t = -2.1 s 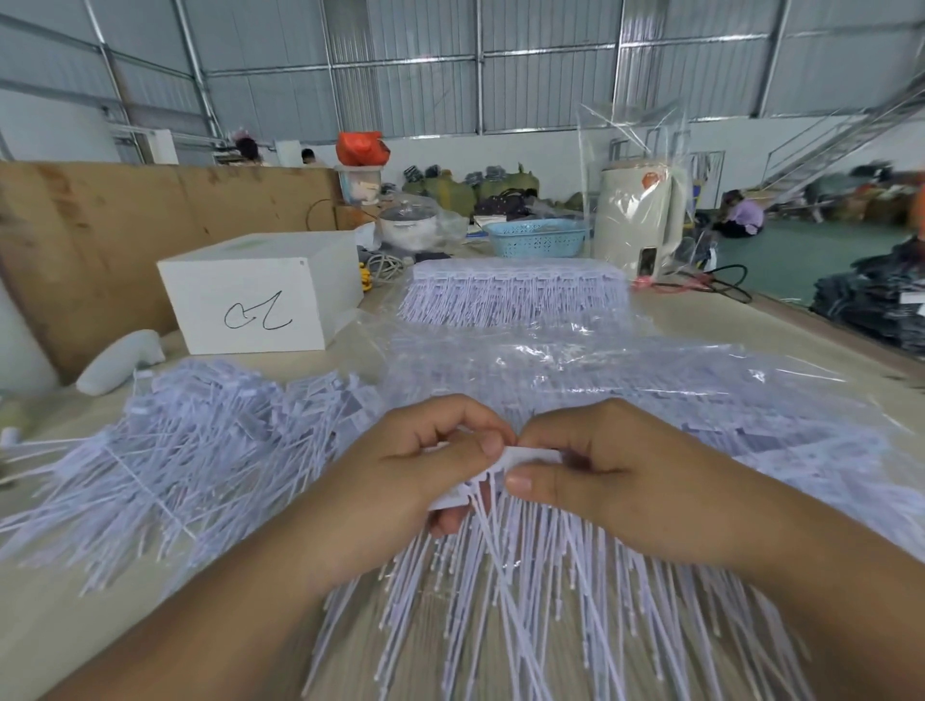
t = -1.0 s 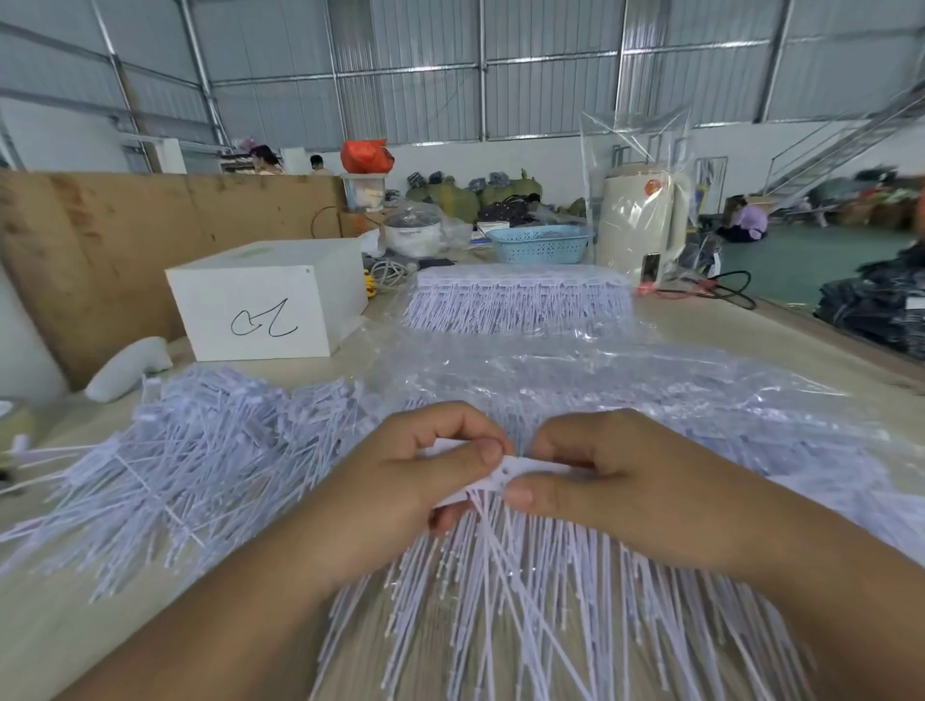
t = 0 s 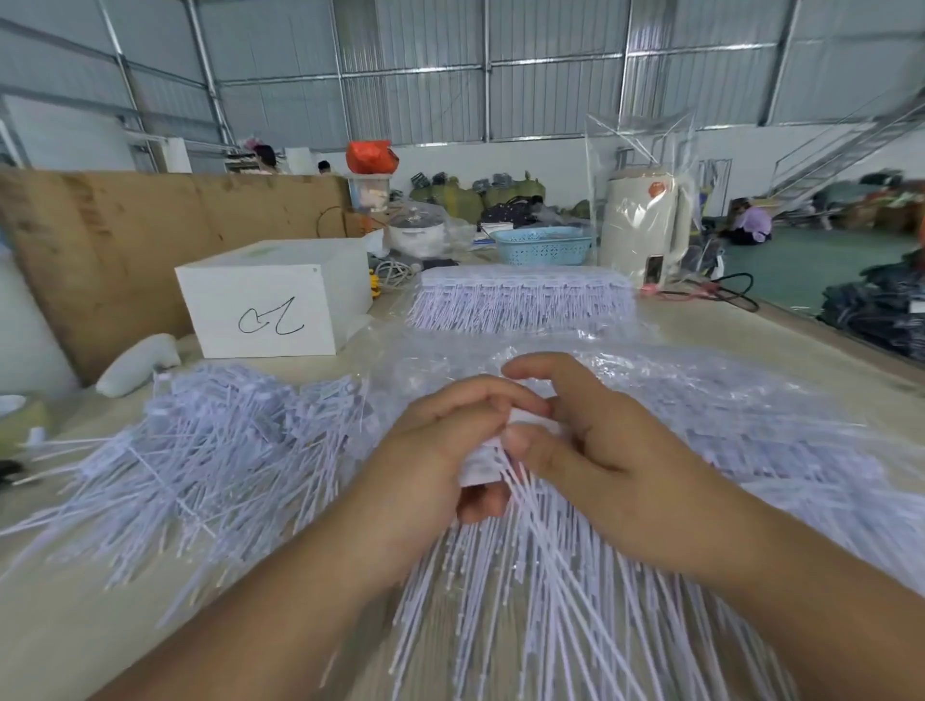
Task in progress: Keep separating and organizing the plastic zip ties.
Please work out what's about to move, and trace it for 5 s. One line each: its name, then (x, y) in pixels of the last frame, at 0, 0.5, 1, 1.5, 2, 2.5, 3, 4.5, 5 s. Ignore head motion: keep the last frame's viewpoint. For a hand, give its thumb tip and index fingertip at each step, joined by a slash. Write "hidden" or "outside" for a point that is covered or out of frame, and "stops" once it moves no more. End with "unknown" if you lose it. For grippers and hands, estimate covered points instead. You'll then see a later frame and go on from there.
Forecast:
bunch of white zip ties: (499, 460) (510, 454) (488, 424) (513, 488) (503, 445) (514, 484) (516, 473) (509, 478) (493, 432)
left hand: (523, 403)/(549, 419) (532, 414)/(534, 422) (496, 394)/(498, 396) (554, 472)/(546, 450) (513, 409)/(512, 416) (533, 449)/(577, 427) (534, 433)/(558, 427) (549, 463)/(559, 431) (499, 400)/(512, 370)
right hand: (503, 441)/(488, 381) (525, 444)/(569, 479) (574, 332)/(604, 390) (494, 477)/(484, 378) (521, 418)/(582, 459) (508, 462)/(498, 387) (507, 487)/(491, 388) (526, 421)/(498, 347) (516, 391)/(570, 452)

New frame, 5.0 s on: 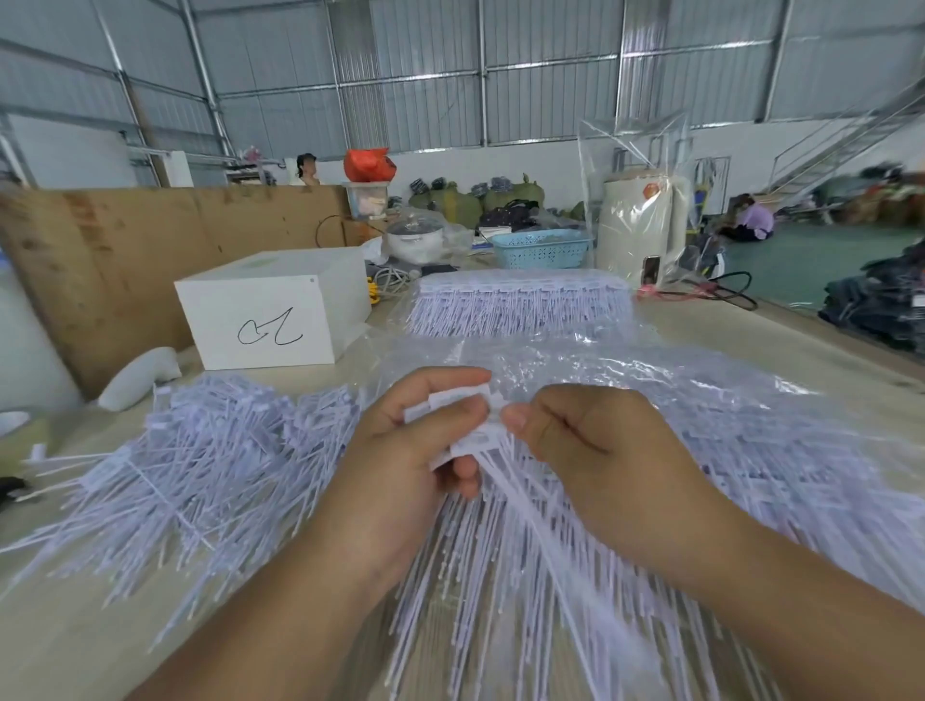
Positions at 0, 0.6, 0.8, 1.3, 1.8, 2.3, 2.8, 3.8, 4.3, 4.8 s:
bunch of white zip ties: (484, 441) (490, 468) (488, 470) (492, 470) (486, 451) (483, 436) (490, 466) (522, 414) (540, 409) (361, 327)
left hand: (489, 409)/(501, 379) (508, 438)/(527, 412) (509, 443)/(530, 418) (509, 447)/(522, 425) (496, 446)/(488, 405) (480, 410)/(478, 384) (510, 451)/(507, 427) (543, 414)/(500, 374) (548, 491)/(576, 480) (366, 394)/(395, 377)
right hand: (507, 400)/(561, 460) (507, 444)/(486, 350) (495, 439)/(483, 344) (515, 427)/(513, 454) (511, 461)/(562, 496) (549, 354)/(569, 424) (498, 438)/(482, 447) (491, 440)/(487, 376) (520, 398)/(527, 354) (538, 436)/(526, 414)

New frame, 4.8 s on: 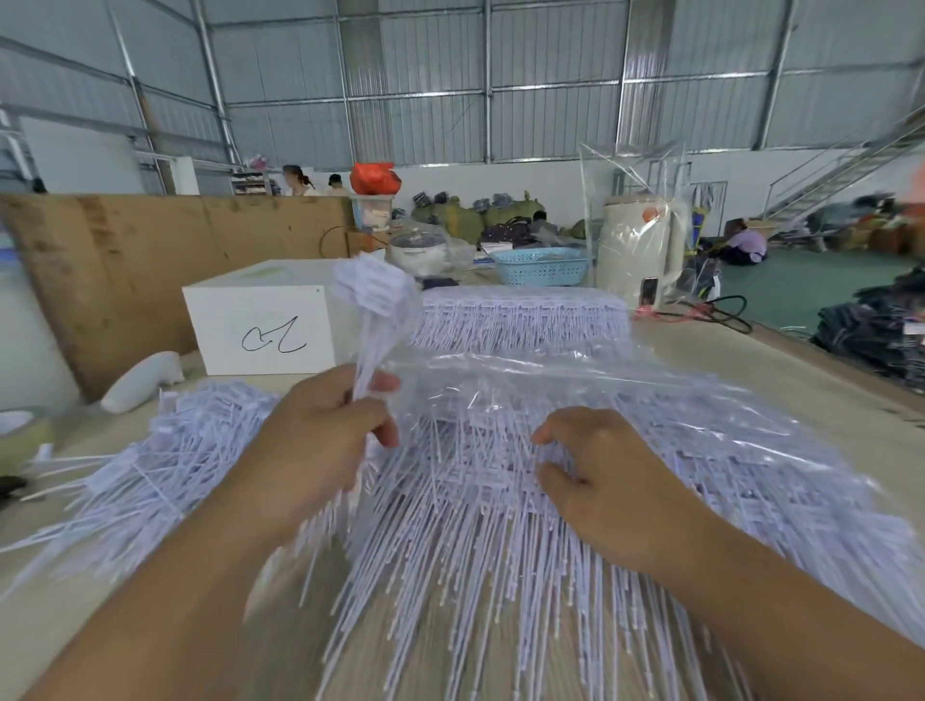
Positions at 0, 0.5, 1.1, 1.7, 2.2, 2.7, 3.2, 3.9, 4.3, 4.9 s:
bunch of white zip ties: (370, 340) (318, 374) hidden hidden hidden hidden hidden hidden hidden hidden
strip of white zip ties: hidden hidden hidden hidden hidden hidden hidden (546, 486) (535, 474) (521, 436)
left hand: (372, 404)/(400, 389) (326, 402)/(321, 429) (457, 410)/(454, 430) (452, 442)/(426, 452) (457, 445)/(446, 465) (483, 493)/(463, 507) (507, 466)/(463, 510) (477, 466)/(492, 452) (437, 440)/(468, 441) (512, 428)/(520, 462)
right hand: (538, 451)/(526, 429) (517, 459)/(524, 440) (527, 443)/(538, 468) (504, 464)/(543, 508) (513, 443)/(545, 480) (511, 444)/(520, 395) (511, 434)/(528, 392) (536, 492)/(567, 470) (554, 457)/(603, 462) (522, 434)/(598, 437)

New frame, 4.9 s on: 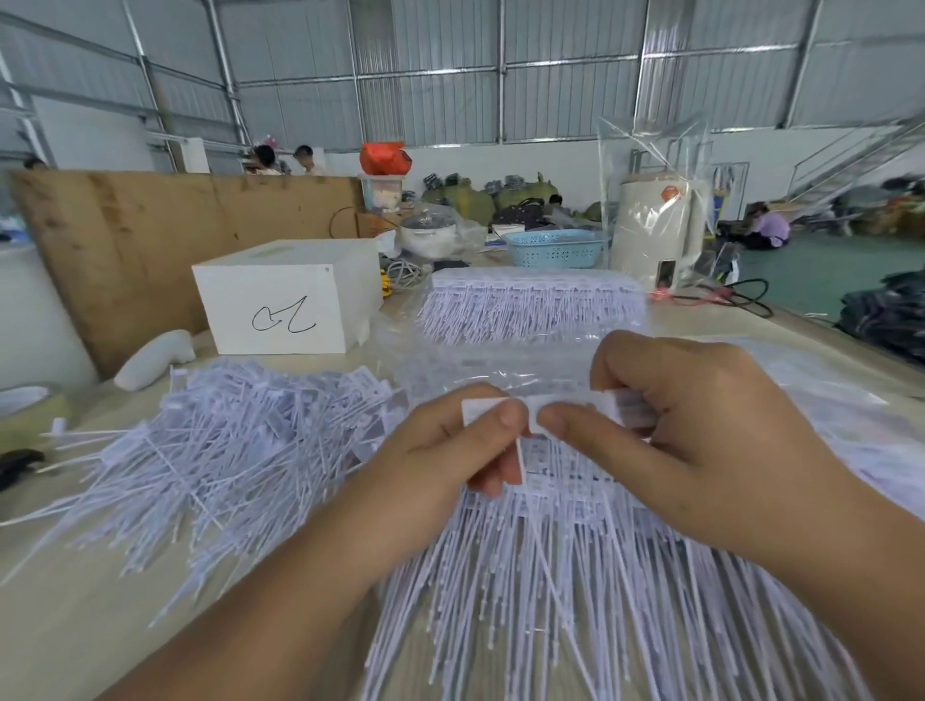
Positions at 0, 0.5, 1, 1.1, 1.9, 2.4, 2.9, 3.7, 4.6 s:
strip of white zip ties: (535, 416) (532, 462) (570, 364) (556, 387) (541, 463) (536, 439) (544, 464) (538, 430) (519, 451)
left hand: (526, 407)/(534, 443) (527, 442)/(528, 500) (451, 349)/(459, 422) (479, 370)/(481, 431) (531, 439)/(556, 460) (520, 418)/(538, 433) (562, 438)/(539, 478) (534, 411)/(555, 419) (533, 423)/(532, 415)
right hand: (537, 413)/(618, 418) (555, 433)/(612, 462) (573, 359)/(629, 408) (570, 379)/(618, 420) (538, 468)/(577, 476) (542, 452)/(530, 375) (531, 482)/(501, 379) (555, 441)/(585, 444) (497, 464)/(502, 466)

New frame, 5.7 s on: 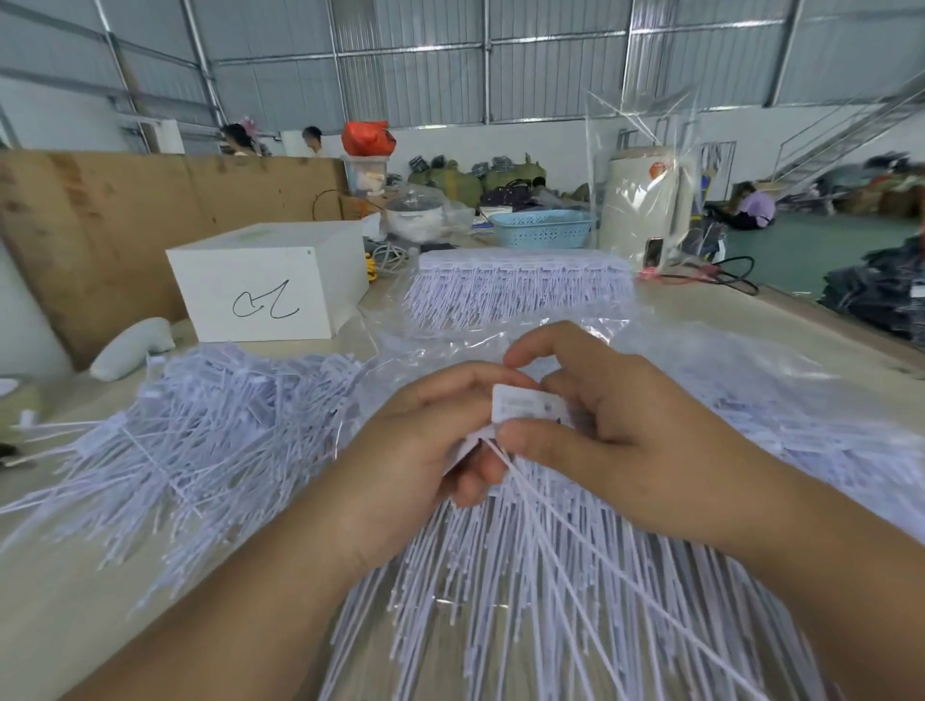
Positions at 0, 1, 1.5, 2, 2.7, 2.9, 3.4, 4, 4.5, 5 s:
strip of white zip ties: (506, 426) (420, 342) (497, 439) (489, 377) (497, 420) (491, 424) (466, 371) (486, 423) (486, 416) (493, 405)
left hand: (520, 397)/(540, 397) (412, 317)/(406, 314) (529, 424)/(527, 417) (503, 362)/(486, 341) (525, 407)/(521, 393) (516, 397)/(502, 381) (463, 343)/(454, 333) (521, 406)/(516, 399) (509, 397)/(484, 378) (509, 377)/(494, 364)
right hand: (501, 431)/(503, 381) (578, 289)/(602, 356) (472, 453)/(459, 358) (554, 313)/(573, 388) (489, 441)/(493, 300) (510, 432)/(556, 459) (564, 282)/(607, 363) (477, 440)/(483, 303) (514, 436)/(572, 466) (511, 422)/(501, 373)

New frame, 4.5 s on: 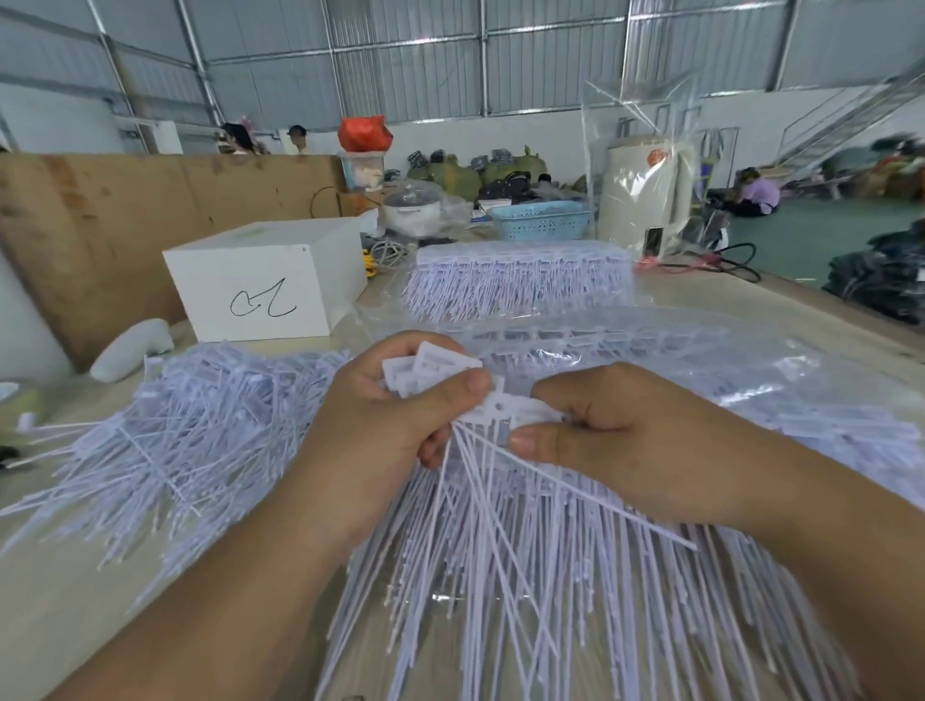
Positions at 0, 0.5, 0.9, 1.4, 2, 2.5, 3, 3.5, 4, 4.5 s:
strip of white zip ties: (477, 409) (483, 397) (488, 413) (477, 428) (477, 438) (478, 436) (459, 395) (393, 375) (429, 371) (431, 372)
left hand: (498, 389)/(474, 371) (498, 368)/(483, 356) (526, 420)/(507, 380) (497, 430)/(495, 397) (496, 422)/(489, 405) (495, 416)/(483, 400) (464, 368)/(449, 357) (384, 343)/(369, 338) (426, 336)/(410, 325) (445, 344)/(428, 334)
right hand: (507, 428)/(565, 457) (500, 414)/(492, 365) (478, 437)/(474, 335) (506, 441)/(481, 368) (492, 450)/(484, 403) (486, 447)/(485, 395) (514, 358)/(537, 407) (541, 342)/(546, 391) (474, 383)/(455, 401) (442, 391)/(420, 391)

